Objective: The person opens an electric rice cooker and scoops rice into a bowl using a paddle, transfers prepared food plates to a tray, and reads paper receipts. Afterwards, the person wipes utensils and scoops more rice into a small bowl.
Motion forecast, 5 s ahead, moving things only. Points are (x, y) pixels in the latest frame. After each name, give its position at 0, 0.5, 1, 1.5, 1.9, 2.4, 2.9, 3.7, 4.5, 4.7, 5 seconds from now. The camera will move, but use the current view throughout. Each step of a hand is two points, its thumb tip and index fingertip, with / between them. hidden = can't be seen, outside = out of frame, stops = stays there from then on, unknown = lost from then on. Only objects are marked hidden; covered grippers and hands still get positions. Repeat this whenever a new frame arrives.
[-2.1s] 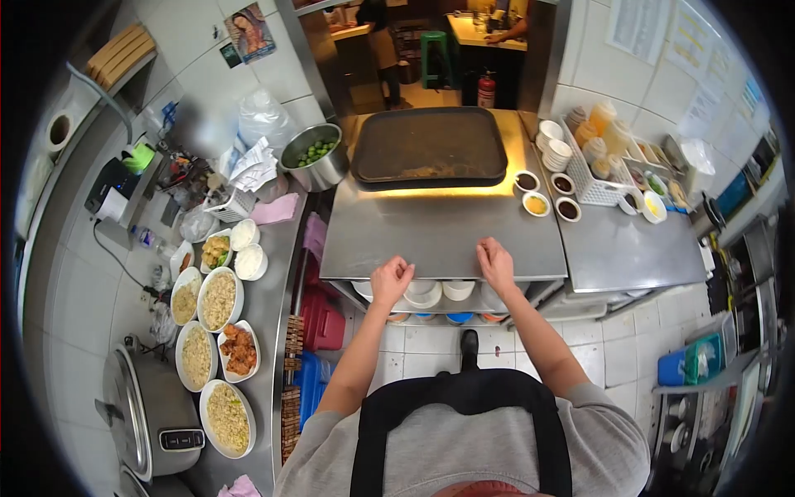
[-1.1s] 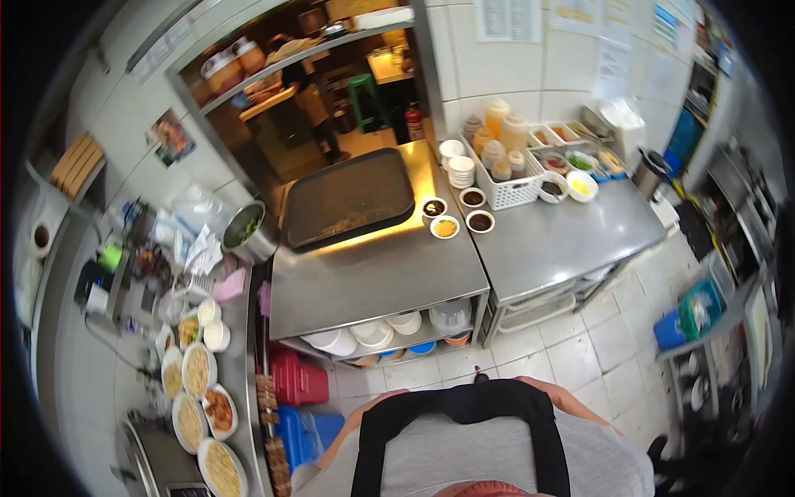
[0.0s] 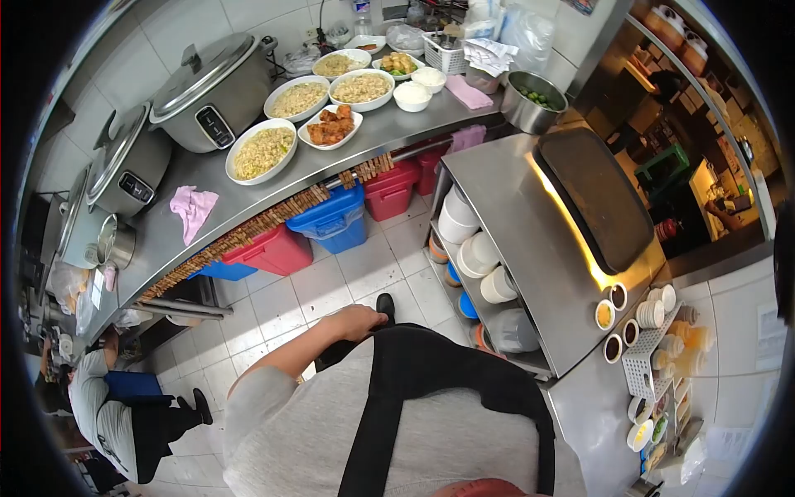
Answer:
left hand: (373, 331)/(379, 325) (301, 299)/(318, 289) (301, 255)/(300, 251) (362, 215)/(367, 212) (441, 239)/(449, 231) (457, 272)/(458, 259) (461, 286)/(460, 273) (467, 278)/(470, 264) (446, 262)/(449, 250) (431, 256)/(433, 243) (399, 235)/(401, 225)
right hand: (478, 352)/(480, 346) (416, 277)/(418, 276) (393, 180)/(392, 180) (469, 176)/(470, 169) (601, 300)/(619, 301) (610, 288)/(630, 280) (621, 289)/(633, 280) (599, 312)/(630, 298) (599, 310)/(631, 297) (604, 301)/(636, 295) (584, 249)/(612, 239)

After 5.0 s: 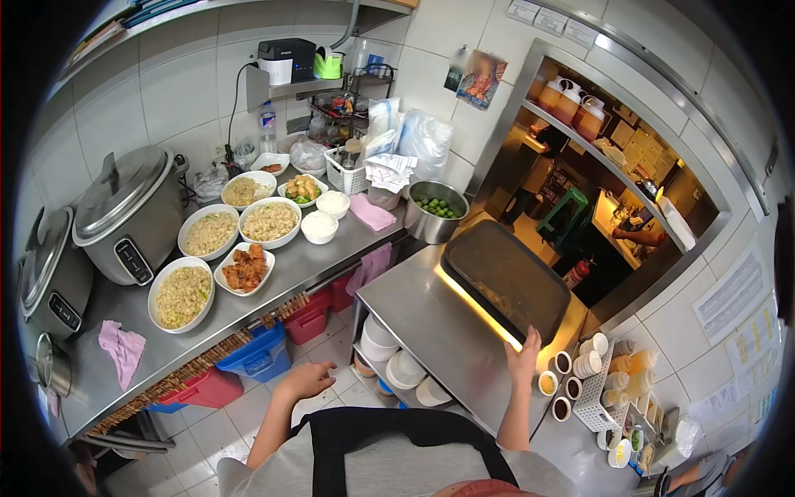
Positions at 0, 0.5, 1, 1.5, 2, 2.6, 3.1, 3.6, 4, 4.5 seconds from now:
large white bowl of fried rice: (181, 294) (181, 294) (181, 294) (181, 294) (179, 294) (179, 294) (174, 294) (162, 307) (144, 315) (145, 305)
left hand: (334, 380)/(332, 368) (295, 358)/(297, 347) (273, 332)/(271, 323) (184, 333)/(189, 337) (178, 328)/(170, 328) (180, 329)/(170, 328) (179, 334)/(173, 328) (176, 350)/(165, 348) (170, 348)/(152, 354) (166, 347)/(150, 347)
right hand: (508, 344)/(533, 326) (449, 313)/(467, 291) (383, 245)/(388, 225) (305, 255)/(302, 246) (293, 251)/(292, 250) stops

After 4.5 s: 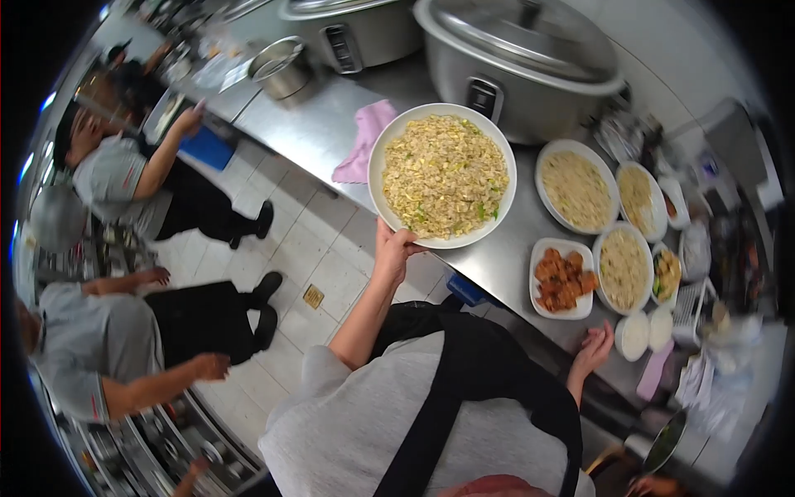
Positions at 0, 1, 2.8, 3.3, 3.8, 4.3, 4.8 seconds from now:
large white bowl of fried rice: (442, 175) (451, 173) (537, 255) (538, 264) (546, 266) stops
paper receipt: hidden hidden hidden (407, 223) (411, 226) (405, 198) (529, 21)
left hand: (411, 233)/(398, 202) (396, 138)/(441, 140) (503, 210)/(545, 218) (513, 210)/(545, 222) (400, 187)/(441, 183) (411, 193)/(459, 169) (527, 18)/(527, 16)
right hand: (602, 331)/(606, 322) (388, 234)/(414, 241) unknown

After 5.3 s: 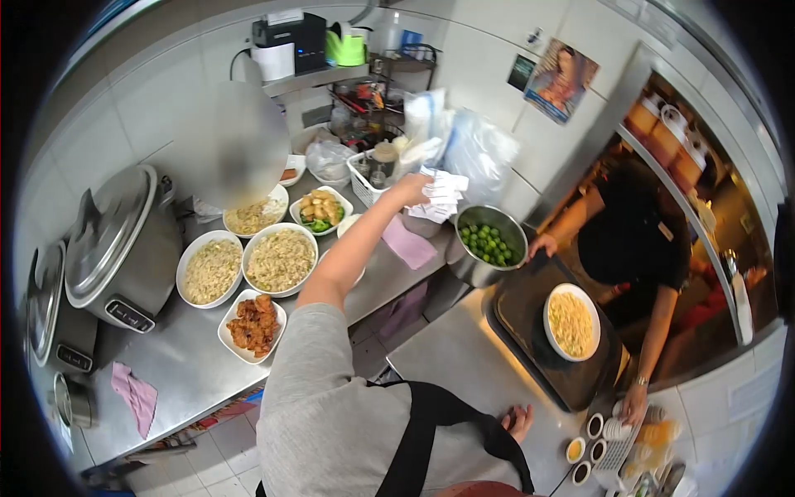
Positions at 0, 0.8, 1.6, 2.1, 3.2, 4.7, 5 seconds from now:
paper receipt: hidden outside (566, 317) hidden hidden hidden hidden
paper receipt: hidden outside (551, 285) (499, 215) (572, 409) hidden hidden
paper receipt: hidden outside (548, 282) (465, 197) (582, 376) outside hidden
left hand: (427, 200)/(431, 182) outside (539, 256)/(561, 278) (497, 217)/(495, 202) (579, 368)/(585, 376) unknown
right hand: (509, 417)/(517, 408) (535, 401)/(545, 389) (578, 324)/(583, 293) (703, 83)/(701, 75) (574, 423)/(572, 414) unknown

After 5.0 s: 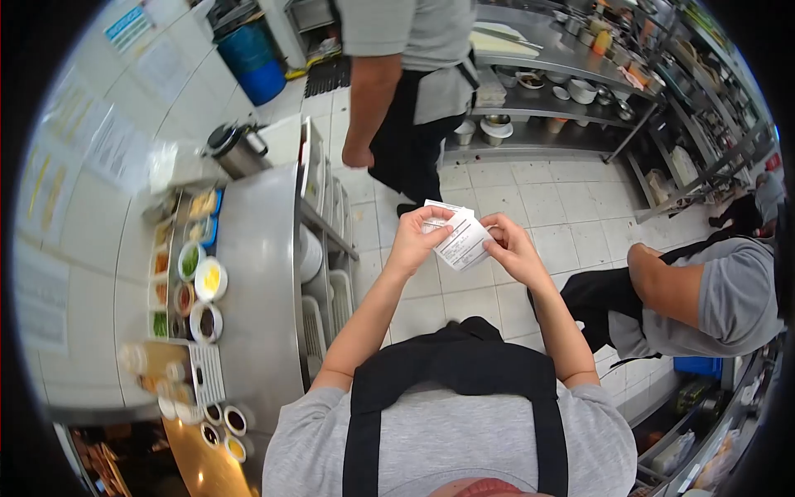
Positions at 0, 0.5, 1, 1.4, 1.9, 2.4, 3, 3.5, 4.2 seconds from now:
paper receipt: (465, 242) (501, 92) outside hidden hidden hidden hidden hidden hidden
paper receipt: (440, 215) (468, 86) (442, 70) (456, 31) (539, 40) (642, 93) (710, 163) (733, 204) (754, 178)
left hand: (452, 229)/(455, 217) (477, 94)/(475, 86) (440, 72)/(439, 67) (454, 31)/(454, 27) (529, 41)/(537, 37) (632, 89)/(643, 91) (704, 159)/(710, 165) (732, 199)/(734, 202) (743, 178)/(743, 175)
right hand: (487, 243)/(483, 240) (524, 100)/(513, 91) outside outside (566, 29)/(565, 26) (640, 114)/(640, 114) (712, 164)/(711, 168) (737, 212)/(736, 211) (757, 187)/(755, 186)

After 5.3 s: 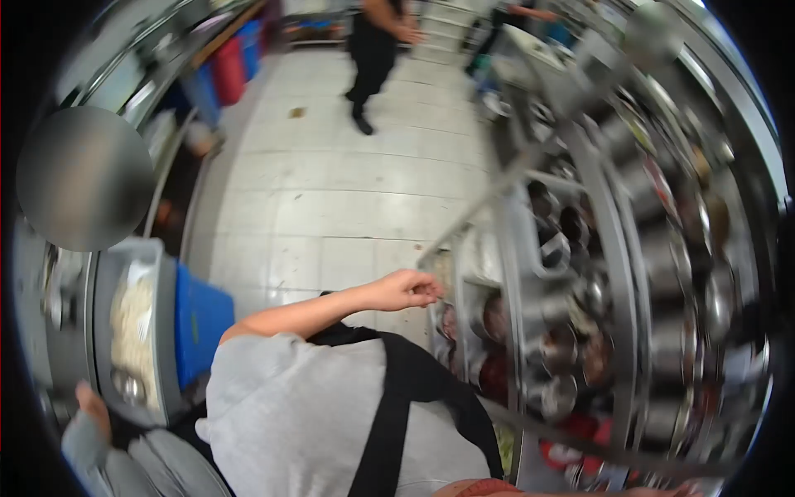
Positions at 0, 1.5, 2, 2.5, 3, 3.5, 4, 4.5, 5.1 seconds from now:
pink cloth: hidden (219, 14) (219, 14) (219, 14) (219, 14) (216, 15) (213, 16) (203, 26) (198, 30)
small metal bowl: hidden hidden (174, 43) (174, 43) (174, 43) (174, 43) (173, 48) (171, 45) (167, 27)
left hand: (431, 298)/(439, 291) (234, 83)/(228, 87) (182, 37)/(180, 36) (160, 43)/(158, 43) (154, 44)/(151, 47) (164, 39)/(162, 40) (166, 50)/(163, 50) (163, 48)/(161, 47) (165, 30)/(161, 28)
right hand: (689, 484)/(692, 476) (296, 62)/(296, 63) (329, 67)/(331, 69) (198, 15)/(196, 16) (173, 24)/(172, 25) (160, 32)/(157, 33) (214, 17)/(210, 17) (207, 30)/(201, 31) (203, 33)/(196, 35)

